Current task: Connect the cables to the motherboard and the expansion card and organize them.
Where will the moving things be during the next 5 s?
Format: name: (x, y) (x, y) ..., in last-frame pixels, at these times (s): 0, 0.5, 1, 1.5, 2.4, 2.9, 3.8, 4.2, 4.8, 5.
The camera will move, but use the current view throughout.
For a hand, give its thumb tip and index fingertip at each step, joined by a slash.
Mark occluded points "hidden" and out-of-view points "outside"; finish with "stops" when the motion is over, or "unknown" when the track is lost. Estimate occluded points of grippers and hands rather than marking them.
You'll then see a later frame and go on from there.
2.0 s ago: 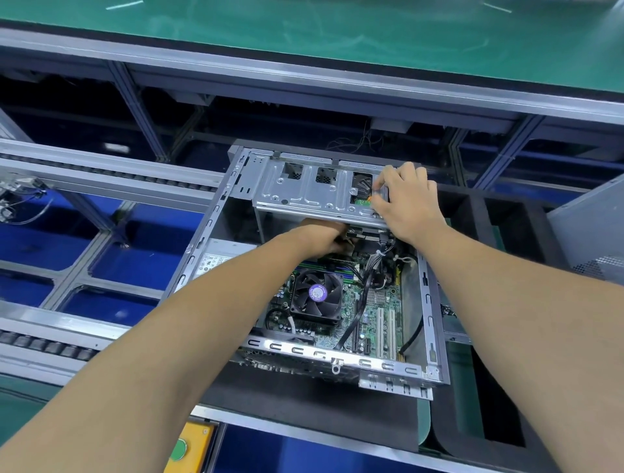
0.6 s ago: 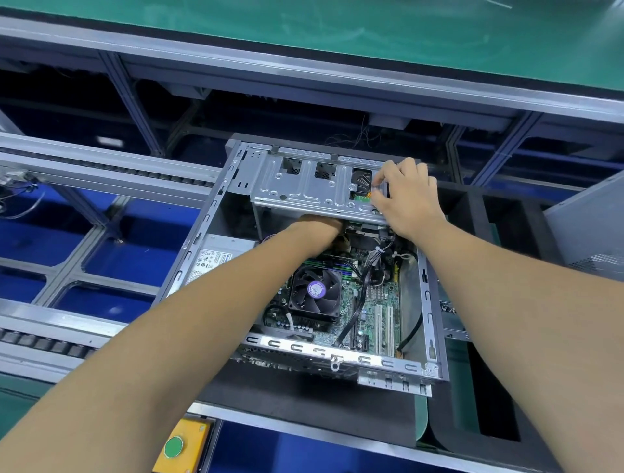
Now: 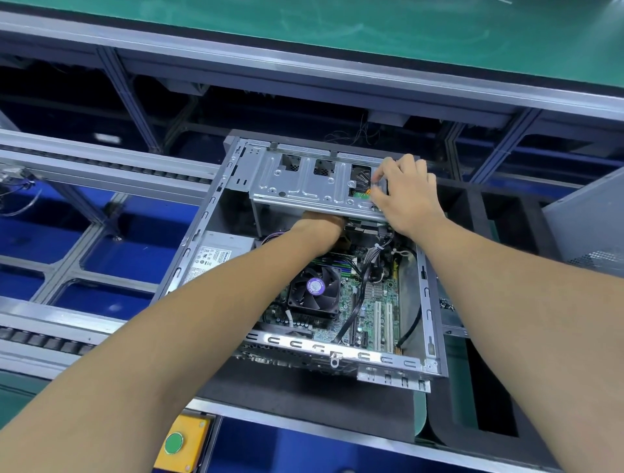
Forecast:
multicolored power cable bundle: (345, 237) (341, 237) (339, 236) (339, 234) (337, 235) (343, 237) (342, 233) (343, 235) (328, 231) (326, 227)
left hand: (321, 233)/(333, 215) (327, 236)/(331, 223) (331, 238)/(328, 230) (327, 238)/(322, 235) (313, 231)/(321, 223) (314, 233)/(319, 235) (331, 241)/(331, 242) (321, 236)/(328, 235) (312, 237)/(320, 232) (323, 240)/(319, 231)

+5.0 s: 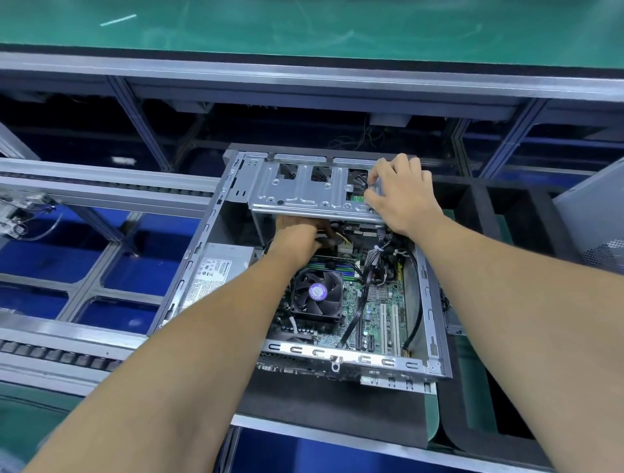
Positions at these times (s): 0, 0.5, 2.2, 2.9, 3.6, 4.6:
multicolored power cable bundle: (328, 232) (320, 230) (314, 232) (314, 229) (315, 232) (321, 234)
left hand: (326, 246)/(321, 237) (310, 239)/(300, 250) (316, 242)/(296, 244) (322, 246)/(316, 255) (320, 251)/(310, 255) (307, 238)/(303, 244)

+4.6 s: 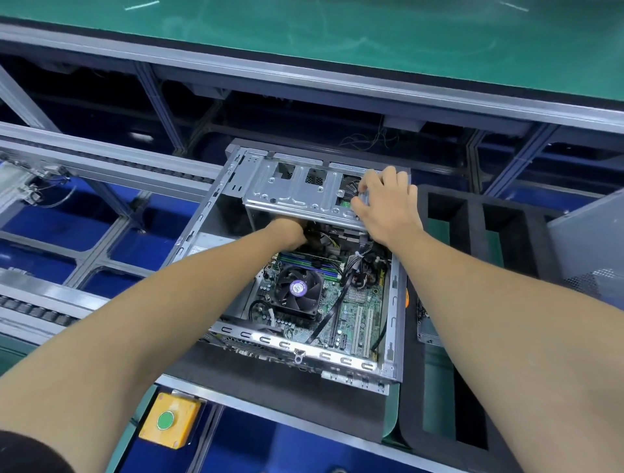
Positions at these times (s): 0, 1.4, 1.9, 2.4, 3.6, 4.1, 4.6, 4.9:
multicolored power cable bundle: (312, 233) hidden hidden (323, 238) hidden (288, 231) (285, 235) (292, 228)

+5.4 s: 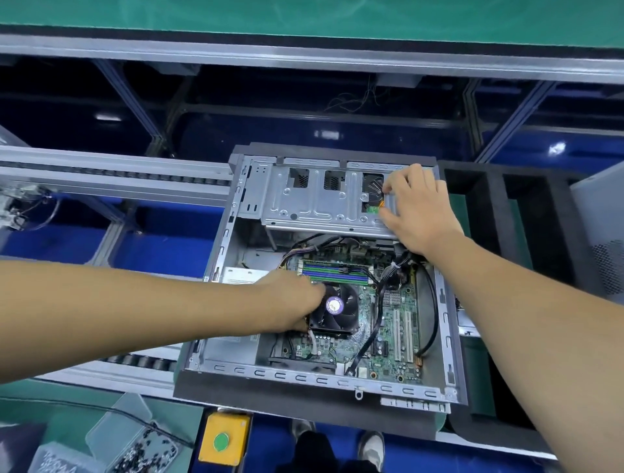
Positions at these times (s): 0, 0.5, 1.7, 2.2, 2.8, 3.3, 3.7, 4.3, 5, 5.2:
black cable bundle with white tie: (378, 306) (378, 306) (385, 285) (386, 268) (384, 273) (383, 274) (388, 268) stops
left hand: (304, 323)/(310, 288) (305, 336)/(314, 316) (384, 321)/(376, 313) (376, 279)/(365, 272) (381, 298)/(378, 287) (380, 296)/(376, 284) (376, 273)/(379, 267) (363, 273)/(374, 269) (367, 273)/(372, 275) (366, 274)/(372, 275)

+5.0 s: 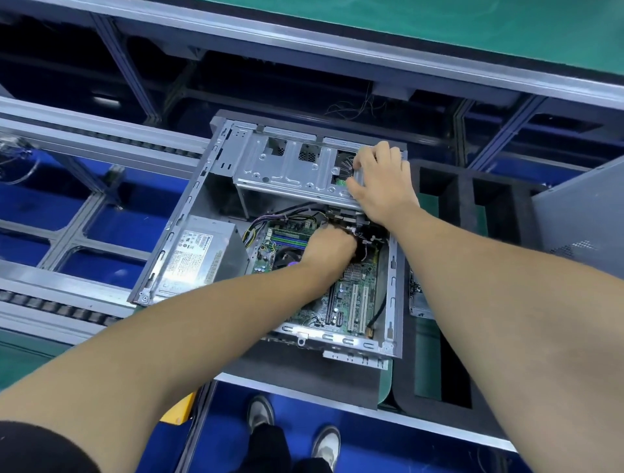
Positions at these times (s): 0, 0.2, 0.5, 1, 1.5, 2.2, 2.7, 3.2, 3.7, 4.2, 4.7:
left hand: (333, 249)/(337, 252) (332, 249)/(337, 252) (345, 251)/(343, 250) (328, 252)/(344, 254) (334, 242)/(341, 240) (351, 249)/(341, 248) (342, 241)/(355, 242) (331, 246)/(347, 241) (337, 245)/(343, 247) (334, 242)/(345, 247) (335, 242)/(349, 245)
right hand: (353, 176)/(361, 167) (353, 176)/(361, 167) (354, 176)/(360, 168) (349, 178)/(353, 171) (392, 196)/(379, 188) (405, 218)/(392, 199) stops

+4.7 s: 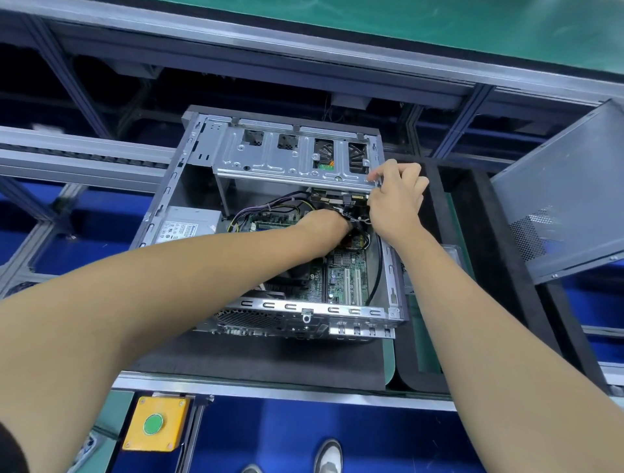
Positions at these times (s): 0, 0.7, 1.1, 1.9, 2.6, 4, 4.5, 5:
left hand: (321, 230)/(335, 232) (328, 232)/(340, 231) (322, 232)/(328, 237) (333, 234)/(331, 229) (336, 244)/(331, 240) (323, 234)/(322, 236) (325, 236)/(324, 233) (330, 231)/(329, 238)
right hand: (387, 195)/(374, 178) (387, 194)/(374, 177) (386, 195)/(374, 177) (387, 194)/(374, 177) (383, 193)/(372, 177) (368, 191)/(371, 177) stops

